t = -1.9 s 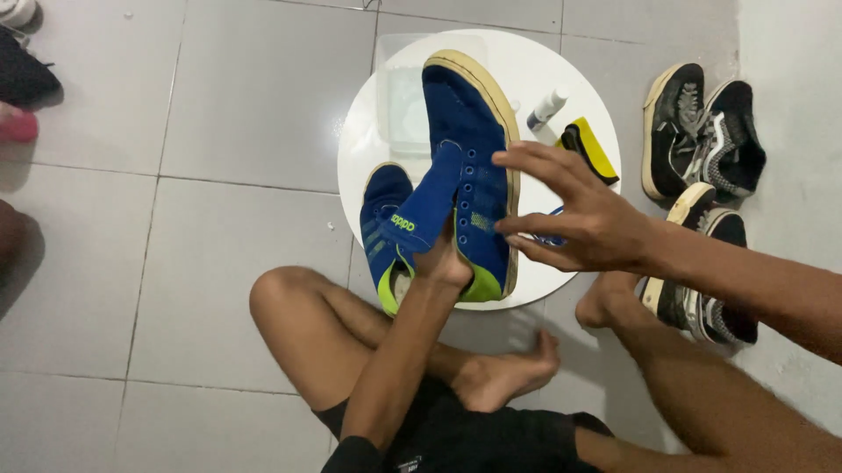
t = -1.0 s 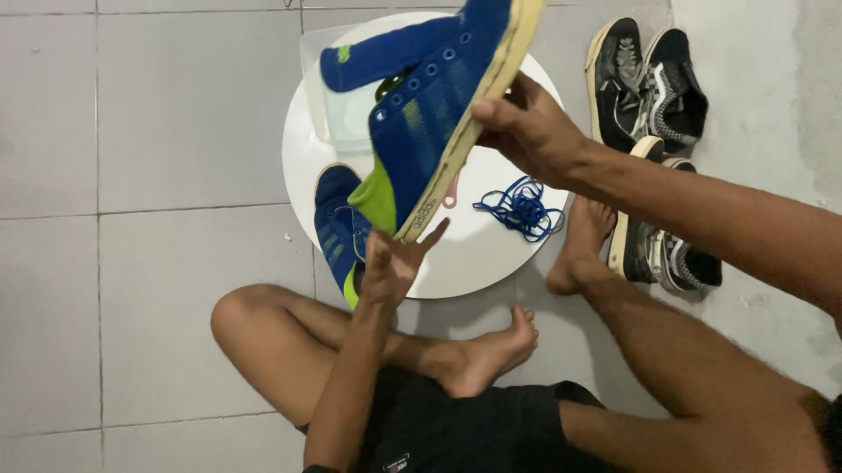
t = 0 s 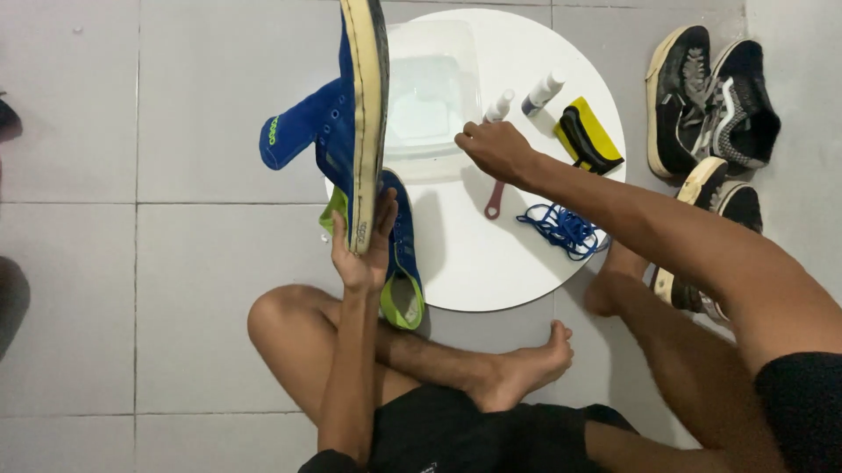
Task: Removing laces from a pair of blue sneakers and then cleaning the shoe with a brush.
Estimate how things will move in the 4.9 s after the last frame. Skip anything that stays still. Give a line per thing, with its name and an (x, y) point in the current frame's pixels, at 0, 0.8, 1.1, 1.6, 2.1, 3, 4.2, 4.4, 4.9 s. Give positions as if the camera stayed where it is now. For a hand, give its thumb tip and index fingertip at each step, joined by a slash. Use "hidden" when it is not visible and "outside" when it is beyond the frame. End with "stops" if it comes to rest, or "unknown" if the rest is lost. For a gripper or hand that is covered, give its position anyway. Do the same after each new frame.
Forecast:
blue Adidas sneaker with green heel: (353, 121) (423, 110) (469, 110) (479, 120) (539, 127) (424, 143) (359, 143) stops
pink scrub brush: (499, 188) (505, 181) (502, 175) (510, 171) (627, 95) (549, 59) (411, 98) (424, 75) (450, 129)
left hand: (332, 211)/(369, 186) (362, 192)/(384, 163) (389, 192)/(417, 169) (391, 202)/(423, 178) (421, 214)/(457, 181) (447, 210)/(436, 214) (354, 201)/(365, 183) (355, 202)/(368, 182) (347, 197)/(363, 179)
right hand: (471, 147)/(466, 144) (491, 183)/(501, 172) (496, 199)/(506, 179) (523, 193)/(524, 188) (609, 121)/(577, 124) (532, 86)/(522, 88) (430, 93)/(430, 93) (442, 79)/(444, 79) (460, 128)/(473, 119)

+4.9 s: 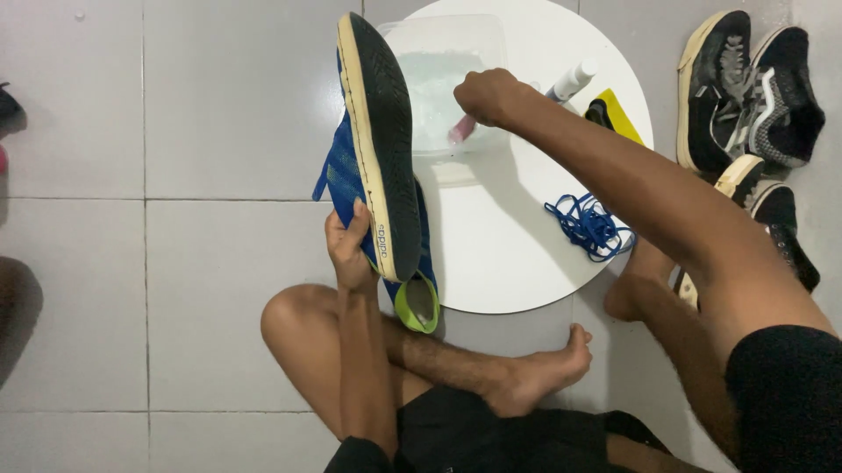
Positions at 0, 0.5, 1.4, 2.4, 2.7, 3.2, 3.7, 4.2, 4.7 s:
blue Adidas sneaker with green heel: (374, 147) (367, 147) (346, 154) (344, 160) (334, 165) (317, 161) (355, 172) (393, 170) (383, 162)
pink scrub brush: (466, 125) (430, 87) (424, 99) (440, 85) (429, 87) (416, 99) (479, 82) (493, 128) (487, 102)
left hand: (360, 204)/(376, 183) (352, 200)/(371, 184) (342, 207)/(358, 184) (344, 213)/(360, 191) (344, 216)/(357, 191) (338, 207)/(346, 216) (379, 196)/(385, 223) (430, 200)/(421, 211) (393, 196)/(407, 189)
right hand: (476, 123)/(490, 114) (453, 96)/(456, 102) (447, 106)/(444, 110) (469, 99)/(466, 108) (445, 94)/(438, 91) (434, 110)/(428, 109) (514, 82)/(491, 68) (520, 130)/(501, 109) (511, 122)/(499, 106)

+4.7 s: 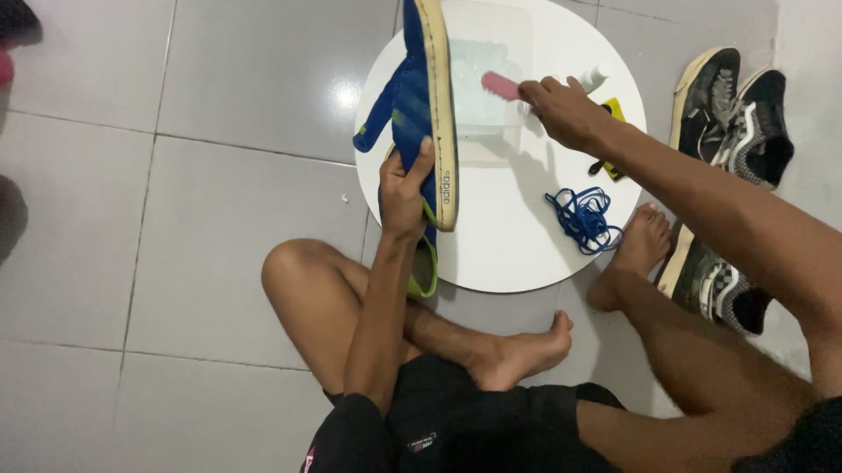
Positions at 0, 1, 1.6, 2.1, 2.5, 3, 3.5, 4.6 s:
blue Adidas sneaker with green heel: (422, 112) (461, 93) (535, 147) (543, 151) (549, 170) (561, 198) (549, 208) (533, 185)
pink scrub brush: (509, 89) (570, 50) (606, 140) (582, 175) (609, 155) (643, 138) (616, 191) (566, 266)
left hand: (428, 144)/(439, 142) (451, 132)/(465, 143) (491, 163)/(534, 196) (497, 179)/(520, 224) (514, 189)/(515, 234) (520, 193)/(536, 247) (511, 214)/(554, 239) (484, 215)/(519, 213)
right hand: (529, 109)/(518, 95) (592, 51)/(586, 53) (610, 189)/(612, 180) (600, 207)/(607, 199) (614, 216)/(624, 201) (632, 207)/(630, 205) (605, 251)/(613, 260) (588, 267)/(612, 292)

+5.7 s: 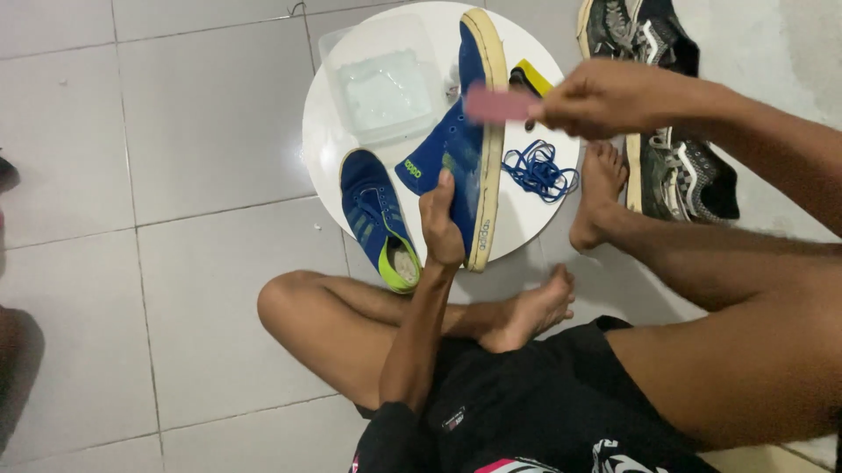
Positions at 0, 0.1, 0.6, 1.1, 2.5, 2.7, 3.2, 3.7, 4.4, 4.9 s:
blue Adidas sneaker with green heel: (471, 145) (473, 143) (468, 150) (439, 144) (441, 145) (445, 147) (444, 148) (441, 151) (458, 151) (467, 149)
pink scrub brush: (513, 106) (529, 58) (517, 116) (492, 205) (479, 180) (479, 152) (480, 225) (494, 250) (517, 114) (532, 77)
left hand: (447, 174)/(461, 204) (446, 176)/(453, 214) (441, 175)/(468, 195) (406, 175)/(427, 155) (406, 206)/(406, 181) (386, 190)/(442, 177) (393, 188)/(423, 159) (405, 184)/(434, 152) (413, 187)/(430, 156) (424, 184)/(446, 159)
right hand: (542, 123)/(570, 147) (547, 93)/(573, 122) (540, 120)/(569, 150) (514, 194)/(557, 214) (498, 203)/(535, 211) (505, 189)/(539, 207) (505, 227)/(537, 232) (516, 228)/(545, 235) (541, 148)/(555, 153) (552, 117)/(581, 124)

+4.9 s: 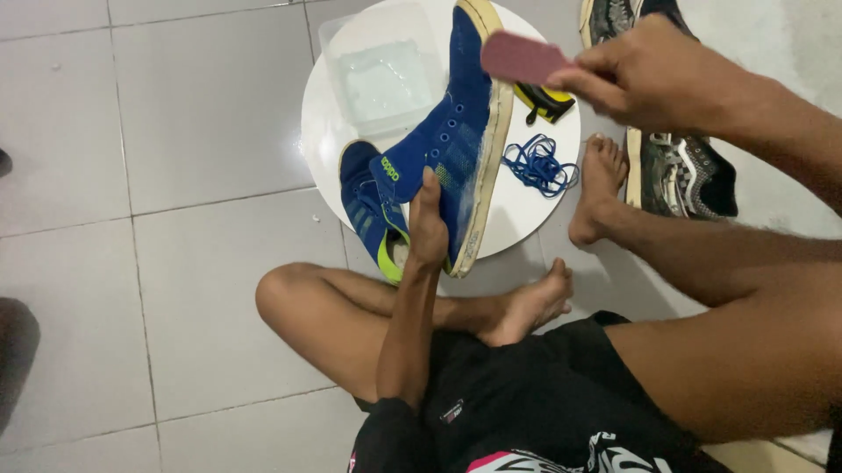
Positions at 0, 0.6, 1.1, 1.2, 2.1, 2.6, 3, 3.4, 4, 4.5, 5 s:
blue Adidas sneaker with green heel: (468, 138) (471, 143) (459, 142) (452, 146) (436, 145) (451, 138) (463, 154) (468, 150) (469, 148) (469, 153) (477, 151)
pink scrub brush: (535, 64) (521, 164) (505, 165) (514, 84) (478, 253) (489, 204) (505, 159) (512, 165) (506, 174) (504, 207) (518, 147)
left hand: (425, 173)/(447, 149) (426, 175)/(447, 150) (412, 163)/(442, 148) (414, 160)/(441, 143) (400, 156)/(423, 135) (404, 161)/(433, 144) (419, 171)/(453, 149) (422, 170)/(455, 156) (422, 167)/(435, 144) (424, 171)/(449, 151) (435, 174)/(457, 155)
right hand: (555, 105)/(584, 113) (554, 136)/(556, 138) (531, 151)/(567, 171) (532, 134)/(567, 155) (496, 245)/(535, 243) (516, 205)/(546, 205) (529, 161)/(553, 170) (540, 169)/(557, 180) (529, 169)/(569, 186) (530, 193)/(561, 207) (548, 136)/(561, 146)

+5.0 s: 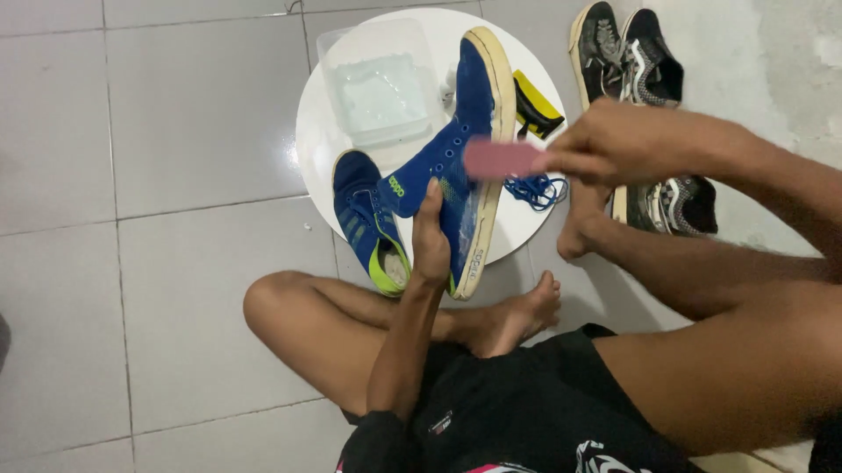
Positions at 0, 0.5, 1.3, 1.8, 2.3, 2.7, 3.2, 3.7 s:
blue Adidas sneaker with green heel: (474, 163) (481, 164) (441, 162) (416, 157) (420, 163) (431, 164) (443, 163) (452, 168)
pink scrub brush: (513, 160) (523, 146) (478, 229) (478, 260) (473, 269) (476, 164) (471, 259) (489, 165)
left hand: (433, 183)/(454, 166) (434, 187)/(456, 169) (399, 174)/(428, 153) (392, 164)/(409, 143) (412, 180)/(399, 154) (385, 179)/(410, 155) (401, 181)/(430, 155) (410, 182)/(442, 168)
right hand: (543, 150)/(555, 161) (555, 144)/(587, 165) (501, 234)/(538, 240) (494, 251)/(539, 255) (490, 261)/(531, 262) (494, 201)/(534, 219) (489, 248)/(529, 250) (523, 169)/(537, 178)

